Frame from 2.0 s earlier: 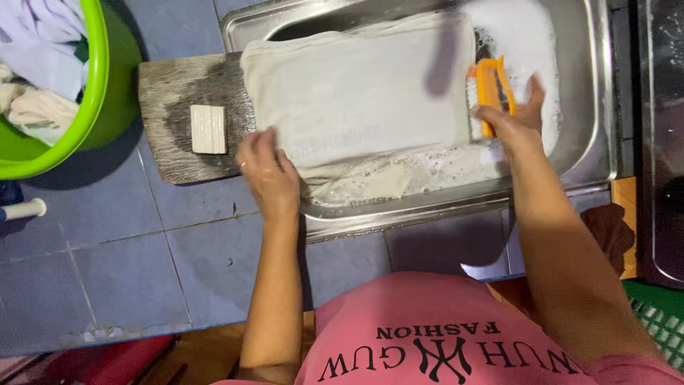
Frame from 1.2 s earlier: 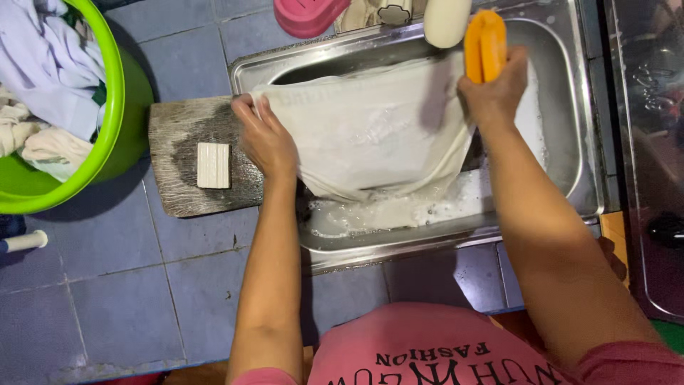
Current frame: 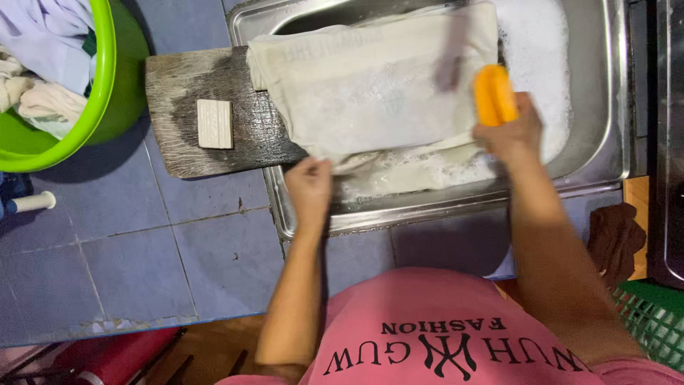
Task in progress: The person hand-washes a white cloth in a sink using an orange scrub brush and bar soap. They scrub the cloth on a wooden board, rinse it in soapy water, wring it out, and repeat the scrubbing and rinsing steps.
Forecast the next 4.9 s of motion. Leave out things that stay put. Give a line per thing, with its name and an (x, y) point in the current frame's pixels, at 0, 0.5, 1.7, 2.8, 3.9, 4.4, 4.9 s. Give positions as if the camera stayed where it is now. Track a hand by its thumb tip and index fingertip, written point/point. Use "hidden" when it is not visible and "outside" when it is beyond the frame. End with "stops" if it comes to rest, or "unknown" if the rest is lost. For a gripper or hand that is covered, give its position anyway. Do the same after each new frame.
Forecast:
white cloth: (374, 94) (374, 89) (372, 93) (378, 104) (379, 97) (377, 98) (388, 104)
orange scrub brush: (494, 98) (395, 88) (493, 28) (462, 86) (419, 57) (518, 38) (496, 107)
left hand: (327, 161)/(324, 163) (313, 131)/(308, 97) (308, 107)/(297, 70) (311, 113)/(300, 74) (311, 108)/(297, 69) (312, 109)/(300, 72) (312, 153)/(295, 136)
right hand: (479, 130)/(507, 104) (386, 121)/(415, 73) (473, 55)/outside (445, 105)/(473, 74) (408, 77)/(430, 58) (500, 60)/(547, 8) (478, 122)/(515, 111)

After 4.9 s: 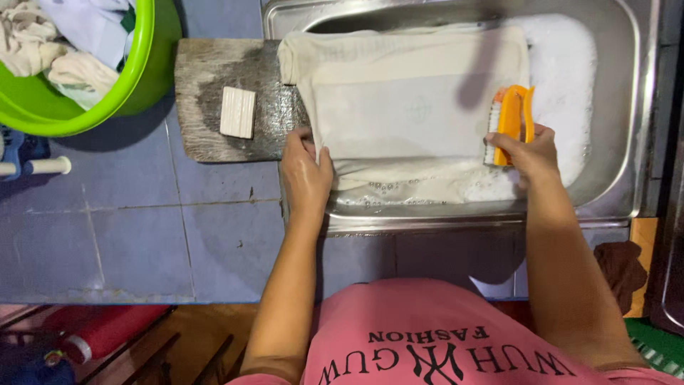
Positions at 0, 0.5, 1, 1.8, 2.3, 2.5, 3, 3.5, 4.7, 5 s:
white cloth: (404, 109) (402, 106) (397, 94) (399, 80) (394, 82) (403, 73) (404, 83) (400, 85) (398, 91) (397, 95)
orange scrub brush: (510, 124) (514, 134) (541, 24) (477, 49) (500, 36) (354, 112) (387, 122) (406, 117) (537, 50) (543, 23)
left hand: (323, 150)/(307, 131) (346, 166)/(342, 165) (299, 55)/(292, 48) (335, 91)/(332, 52) (333, 92)/(327, 51) (330, 94)/(328, 50) (333, 98)/(330, 58) (334, 99)/(330, 57) (302, 83)/(295, 78) (294, 58)/(287, 52)
right hand: (490, 138)/(528, 131) (494, 149)/(528, 135) (517, 53)/(569, 22) (447, 77)/(481, 34) (473, 54)/(507, 36) (364, 133)/(382, 104) (385, 142)/(402, 108) (396, 136)/(416, 102) (508, 59)/(528, 54) (513, 35)/(538, 36)

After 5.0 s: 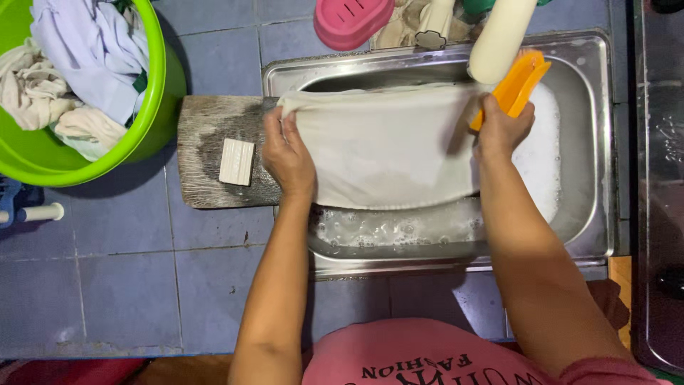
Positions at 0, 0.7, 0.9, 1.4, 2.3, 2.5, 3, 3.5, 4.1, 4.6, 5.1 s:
white cloth: (385, 147) (381, 124) (381, 124) (384, 127) (382, 129) (383, 127) (384, 124) (395, 132) (397, 145) (411, 216) (398, 219)
orange scrub brush: (510, 91) (439, 117) (455, 106) (467, 102) (468, 151) (453, 147) (519, 146) (548, 187) stops
left hand: (291, 116)/(285, 110) (339, 143)/(339, 111) (341, 143)/(340, 112) (341, 148)/(343, 115) (342, 147)/(344, 114) (343, 145)/(344, 113) (370, 187)/(372, 153) (361, 134)/(364, 108) (415, 184)/(398, 172) (383, 220)/(364, 204) (353, 186)/(360, 196)
right hand: (485, 97)/(508, 99) (426, 139)/(455, 116) (438, 121)/(467, 99) (459, 97)/(480, 84) (452, 158)/(482, 136) (424, 170)/(447, 144) (499, 157)/(542, 123) (418, 212)/(428, 173) (422, 216)/(471, 161) (417, 250)/(421, 214) (412, 247)/(421, 217)

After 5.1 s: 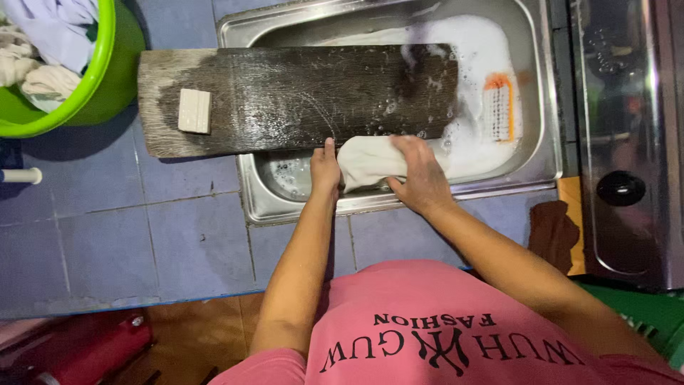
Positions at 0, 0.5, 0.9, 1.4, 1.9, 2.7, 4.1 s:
white cloth: (374, 160) (371, 171) (371, 169) (366, 152) (368, 129) (371, 153) (373, 149)
left hand: (331, 137)/(339, 149) (340, 162)/(329, 165) (362, 168)/(360, 165) (382, 158)/(372, 139) (357, 133)/(352, 105) (357, 114)/(349, 118) (388, 103)/(392, 106)
right hand: (387, 178)/(392, 147) (371, 183)/(376, 149) (376, 184)/(373, 161) (375, 135)/(364, 132) (395, 98)/(383, 101) (388, 127)/(378, 125) (380, 115)/(365, 119)

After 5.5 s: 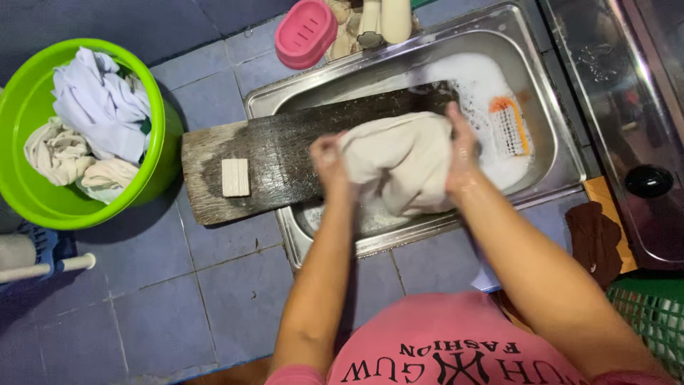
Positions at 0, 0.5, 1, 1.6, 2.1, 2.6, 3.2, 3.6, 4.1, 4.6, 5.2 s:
white cloth: (401, 158) (417, 169) (410, 183) (423, 147) (413, 148) (419, 170) (387, 141) (422, 152) (402, 169) (397, 175) (373, 152)
left hand: (343, 144)/(335, 139) (415, 163)/(414, 165) (380, 137)/(371, 154) (380, 183)/(378, 170) (433, 148)/(415, 163) (403, 145)/(405, 157) (395, 189)/(370, 131) (350, 145)/(351, 138) (405, 150)/(401, 148) (333, 129)/(334, 153) (389, 186)/(387, 181)
right hand: (446, 108)/(416, 119) (389, 151)/(382, 171) (408, 170)/(416, 124) (434, 92)/(438, 104) (419, 128)/(393, 144) (392, 160)/(381, 168) (414, 167)/(422, 167) (482, 112)/(443, 109) (399, 146)/(378, 157) (422, 152)/(408, 155) (477, 174)/(487, 176)

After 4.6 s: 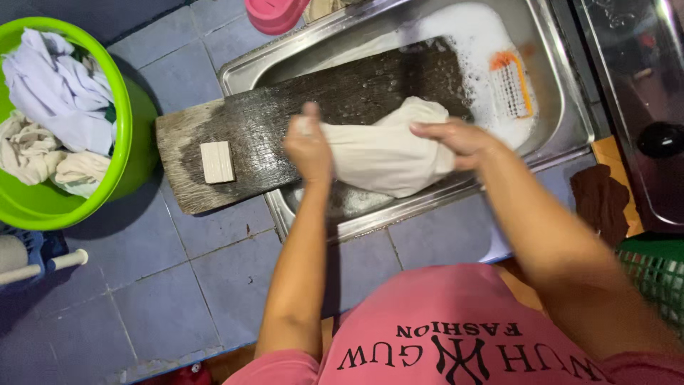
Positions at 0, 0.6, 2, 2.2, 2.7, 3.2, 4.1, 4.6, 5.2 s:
white cloth: (387, 152) (362, 125) (356, 117) (354, 114) (356, 120) (387, 122) (340, 133) (366, 126) (363, 120)
left hand: (312, 106)/(317, 132) (380, 163)/(377, 158) (355, 145)/(336, 137) (356, 147)/(336, 141) (358, 101)/(353, 86) (316, 147)/(310, 142) (397, 136)/(398, 136) (309, 113)/(302, 103) (265, 91)/(288, 67)
right hand: (412, 125)/(399, 129) (476, 140)/(487, 142) (404, 143)/(416, 119) (405, 124)/(412, 114) (399, 76)/(398, 73) (500, 48)/(491, 52) (371, 114)/(368, 126) (428, 93)/(432, 93) (419, 80)/(404, 82)

